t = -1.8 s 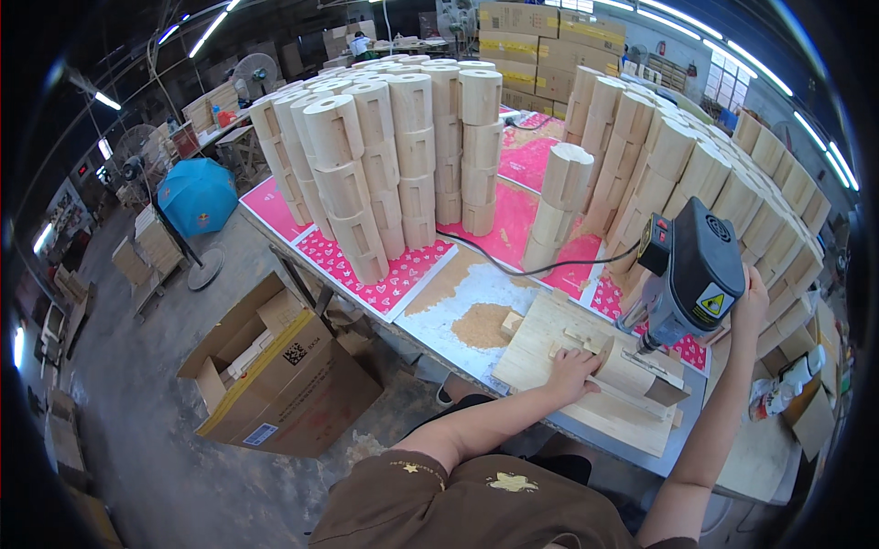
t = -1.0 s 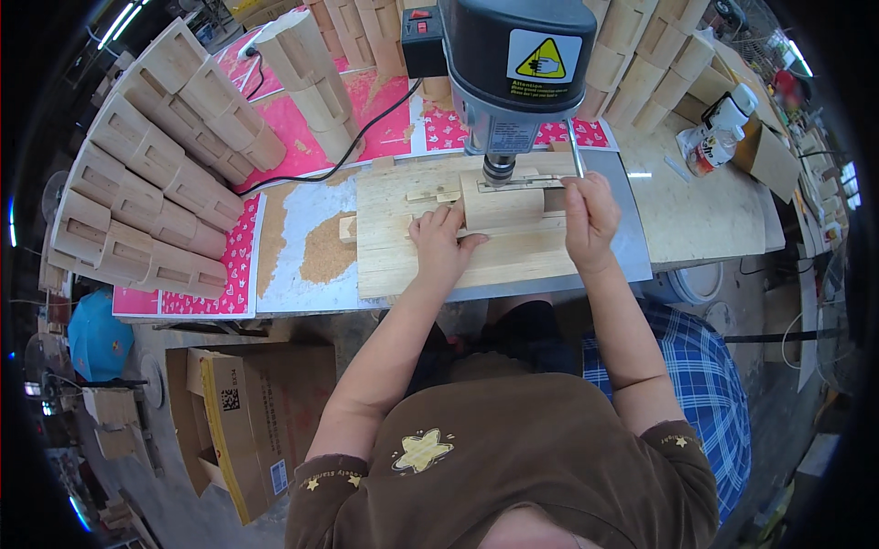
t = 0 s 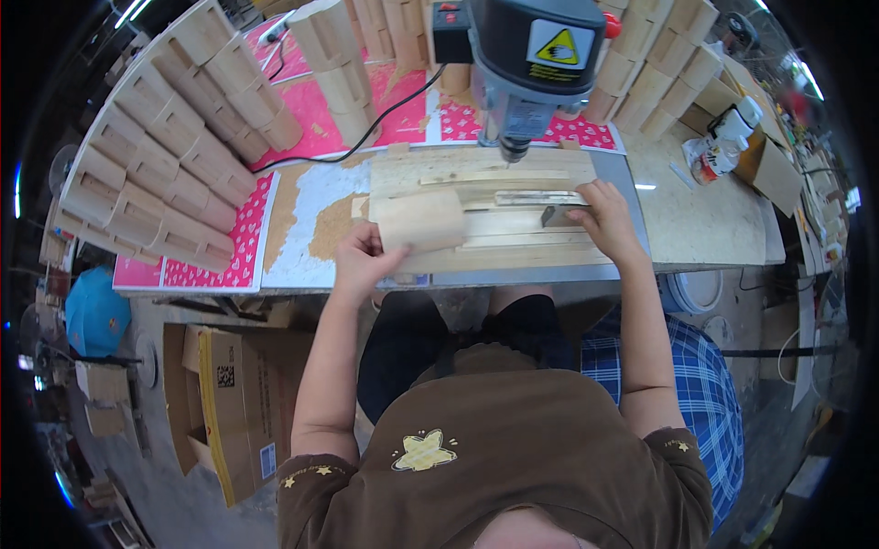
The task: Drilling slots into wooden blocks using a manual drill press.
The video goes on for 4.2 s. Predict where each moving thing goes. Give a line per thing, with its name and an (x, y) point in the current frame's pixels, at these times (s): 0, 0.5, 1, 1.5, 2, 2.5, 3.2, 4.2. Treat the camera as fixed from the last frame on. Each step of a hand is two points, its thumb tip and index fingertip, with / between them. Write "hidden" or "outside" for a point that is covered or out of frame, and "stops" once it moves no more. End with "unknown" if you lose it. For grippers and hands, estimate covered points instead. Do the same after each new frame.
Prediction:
slotted wooden cylinder block: (419, 221) (466, 233) (497, 190) (488, 192) (487, 193) (486, 194) (515, 195) (523, 186)
wooden jig with metal guide: (541, 220) (527, 231) (544, 195) (543, 195) (542, 196) (542, 196) (568, 196) (574, 192)
drill press feed lever with red knob: (607, 30) (607, 30) (607, 30) (598, 75) (586, 123) (600, 121) (593, 128) hidden
left hand: (410, 243)/(397, 241) (435, 205)/(432, 228) (479, 237)/(456, 194) (466, 232)/(449, 192) unknown
right hand: (571, 213)/(577, 196) (551, 224)/(555, 203) (551, 194)/(553, 167) (624, 21)/(620, 5) (603, 149)/(598, 146) (615, 123)/(610, 128) (607, 156)/(595, 149) (602, 111)/(599, 88)

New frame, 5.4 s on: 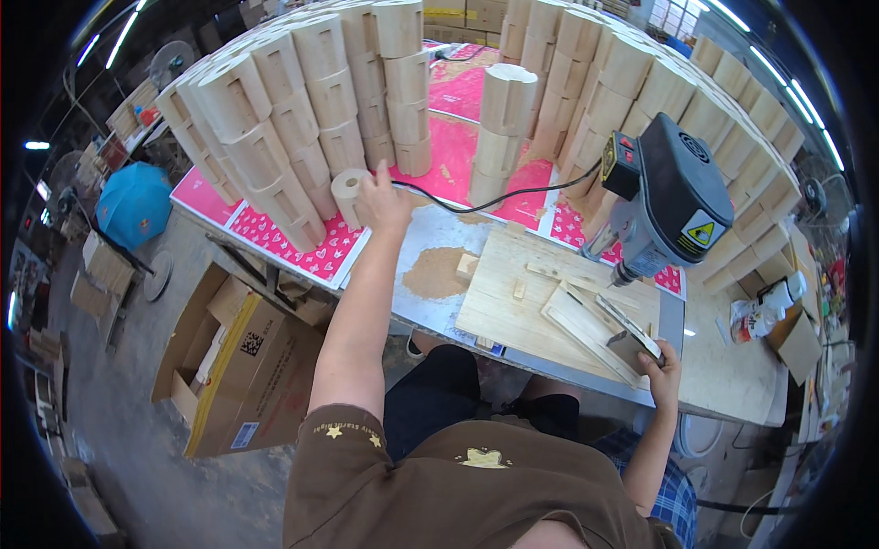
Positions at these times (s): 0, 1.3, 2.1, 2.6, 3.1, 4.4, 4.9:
slotted wooden cylinder block: (508, 100) (515, 299) (569, 344) (574, 295) (574, 297) (578, 300) (595, 305)
wooden jig with metal guide: (613, 340) (589, 358) (602, 360) (611, 312) (615, 316) (618, 319) (633, 323)
drill press feed lever with red knob: hidden (727, 203) (727, 203) (727, 203) (727, 203) (724, 197) (680, 286)
left hand: (406, 189)/(385, 163) (501, 283)/(503, 260) (564, 297)/(564, 291) (543, 325)/(541, 287) (542, 321)/(544, 290) (548, 323)/(548, 294) (563, 326)/(564, 298)
right hand: (640, 357)/(647, 349) (626, 365)/(629, 350) (616, 360)/(621, 343) (624, 316)/(634, 299) (729, 243)/(735, 230) (724, 188)/(721, 199) (679, 309)/(675, 307)

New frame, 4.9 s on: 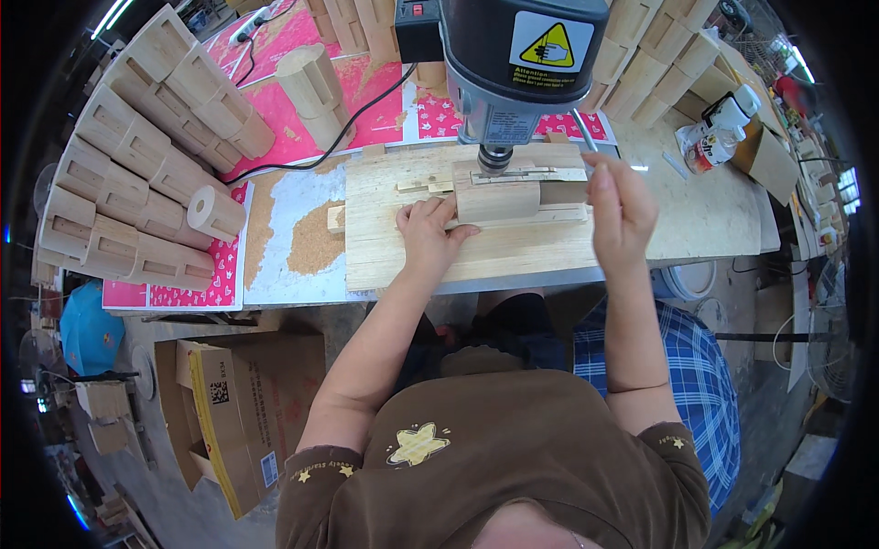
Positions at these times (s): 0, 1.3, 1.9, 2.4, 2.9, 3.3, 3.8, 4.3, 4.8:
slotted wooden cylinder block: (497, 192) (401, 234) (470, 232) (478, 189) (465, 194) (464, 195) (466, 195) (494, 192) (494, 192)
wooden jig with metal guide: (555, 194) (524, 217) (526, 228) (531, 191) (527, 195) (525, 196) (526, 195) (551, 194) (546, 194)
drill press feed lever with red knob: (585, 135) (604, 17) (604, 17) (604, 17) (607, 21) (590, 117) (585, 135) (598, 89) (568, 141)
left hand: (473, 230)/(459, 199) (391, 255)/(378, 246) (433, 214)/(434, 239) (458, 238)/(436, 191) (442, 235)/(433, 201) (442, 239)/(432, 198) (442, 235)/(433, 207) (468, 235)/(457, 195) (469, 235)/(458, 196)
right hand: (591, 167)/(584, 164) (559, 208)/(564, 187) (533, 224)/(537, 201) (540, 190)/(542, 163) outside (609, 115)/(611, 125) (589, 153)/(587, 155) (613, 52)/(614, 64) (563, 173)/(558, 165)

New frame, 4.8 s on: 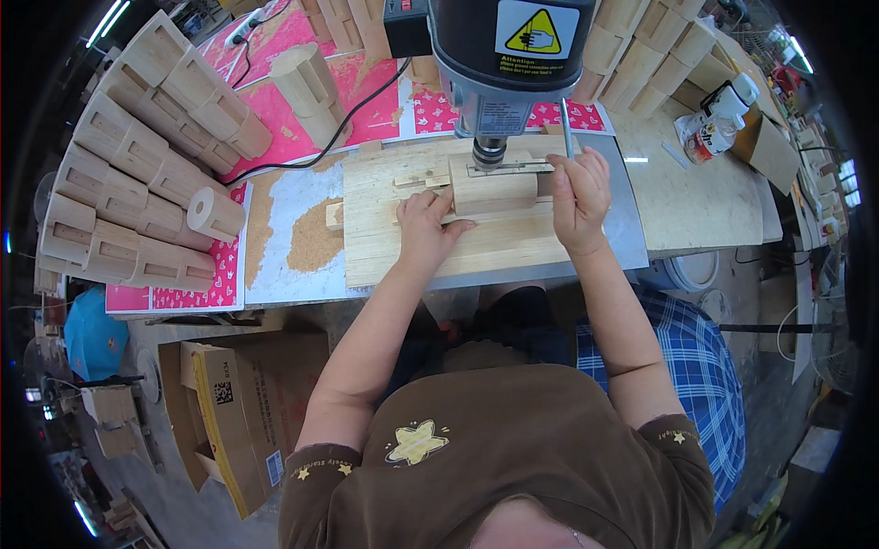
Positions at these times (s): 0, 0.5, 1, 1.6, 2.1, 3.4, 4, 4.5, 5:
slotted wooden cylinder block: (493, 185) (495, 184) (380, 217) (474, 226) (467, 189) (464, 189) (491, 187) stops
wooden jig with metal guide: (545, 187) (552, 184) (517, 211) (530, 223) (519, 187) (525, 188) (549, 186) stops
drill press feed lever with red knob: (566, 132) (599, 7) (604, 8) (604, 8) (604, 8) (577, 128) (592, 89) (567, 131) (587, 64)
left hand: (469, 229)/(457, 190) (472, 220)/(460, 192) (369, 237)/(363, 233) (451, 241)/(442, 233) (446, 228)/(430, 189) (444, 231)/(430, 192) (468, 225)/(454, 191) (471, 224)/(456, 191) (473, 219)/(459, 191)
right hand: (561, 164)/(556, 157) (589, 12)/(578, 11) (549, 203)/(561, 182) (535, 222)/(541, 195) (528, 185)/(529, 152) (581, 153)/(576, 151) (608, 61)/(604, 70) (564, 165)/(556, 159) outside

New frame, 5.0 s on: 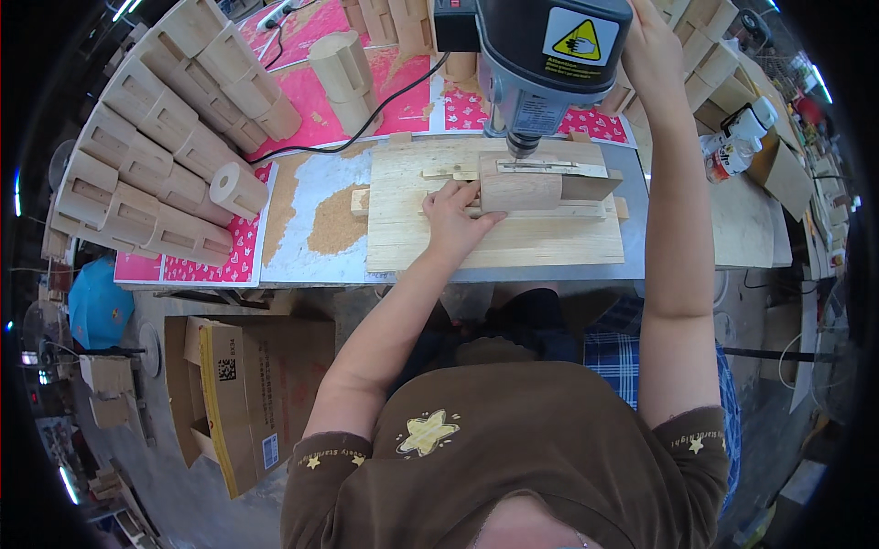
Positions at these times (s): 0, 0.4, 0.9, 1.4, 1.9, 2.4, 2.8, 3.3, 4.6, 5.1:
slotted wooden cylinder block: (521, 184) (503, 202) (302, 218) (213, 167) stops
slotted wooden cylinder block: (339, 67) (339, 67) (339, 67) (339, 67) (339, 67) (343, 61) (380, 138) (442, 241) (498, 180) (496, 182)
wooden jig with metal guide: (574, 189) (562, 213) (538, 241) (537, 234) (540, 236) (535, 240) (536, 242) (535, 232) (552, 187) (554, 190)
drill press feed lever with red knob: (624, 76) (640, 25) (640, 25) (640, 25) (640, 25) (640, 25) (640, 25) hidden hidden (644, 21)
left hand: (501, 216)/(489, 187) (473, 227)/(463, 200) (281, 221)/(274, 205) (214, 167)/(199, 158) (332, 90)/(302, 71) (364, 68)/(319, 66) (364, 122)/(356, 106) (455, 221)/(445, 203) (478, 224)/(461, 182) (473, 225)/(464, 183)
right hand: (618, 1)/(617, 13) (586, 212)/(589, 192) (591, 243)/(593, 226) (591, 244)/(595, 226) (590, 248)/(593, 231) (582, 251)/(587, 233) (583, 247)/(587, 228) (581, 229)/(580, 210) (564, 183)/(574, 157) outside/(617, 9)

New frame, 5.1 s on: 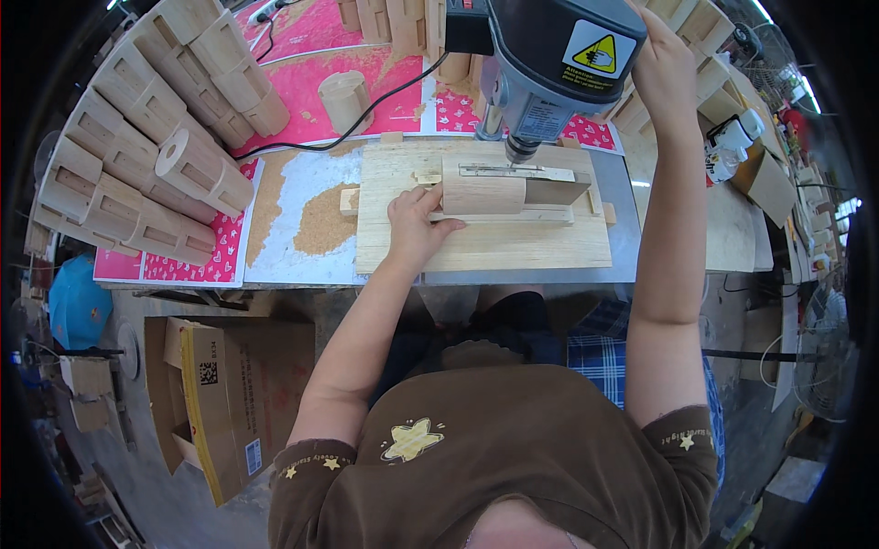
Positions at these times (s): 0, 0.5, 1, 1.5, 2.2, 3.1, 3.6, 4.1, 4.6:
slotted wooden cylinder block: (483, 185) (485, 187) (497, 188) (512, 187) (513, 187) (391, 240) (393, 246) (502, 226) (483, 183)
wooden jig with metal guide: (541, 194) (544, 192) (553, 194) (568, 194) (567, 195) (528, 235) (519, 243) (552, 235) (536, 190)
drill press feed lever with red knob: (641, 34) (597, 144) (603, 141) (610, 139) (639, 34) stops
left hand: (459, 228)/(451, 186) (460, 228)/(450, 185) (470, 224)/(462, 193) (485, 227)/(476, 186) (487, 225)/(478, 187) (370, 258)/(361, 243) (363, 227)/(361, 248) (477, 245)/(464, 232) (461, 226)/(447, 181)
right hand: (628, 10)/(617, 21) (586, 178)/(581, 171) (636, 17)/(632, 31) (608, 163)/(606, 175) (630, 12)/(622, 19) (563, 233)/(573, 212) (558, 237)/(567, 213) (557, 233)/(564, 209) (545, 185)/(548, 163)

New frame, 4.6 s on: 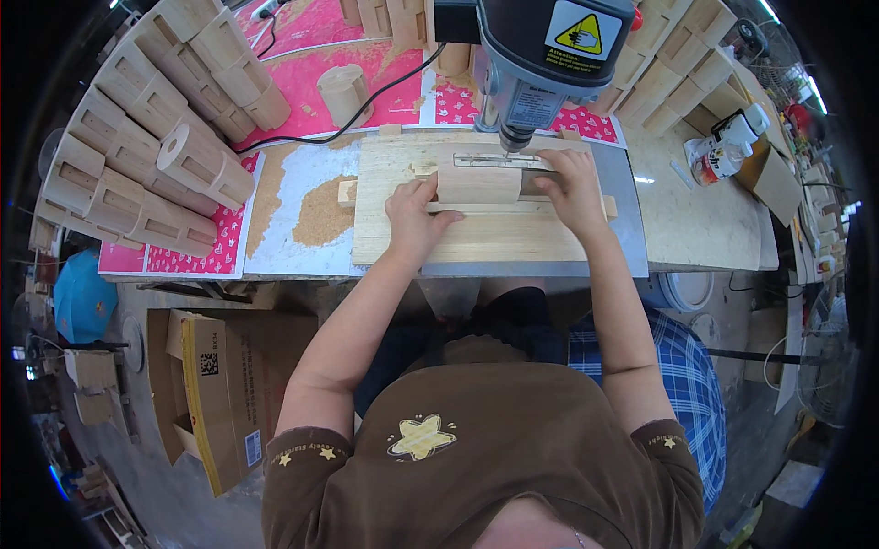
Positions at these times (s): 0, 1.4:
drill press feed lever with red knob: (635, 23) (622, 75)
right hand: (542, 178)/(545, 155) (638, 38)/(633, 51)

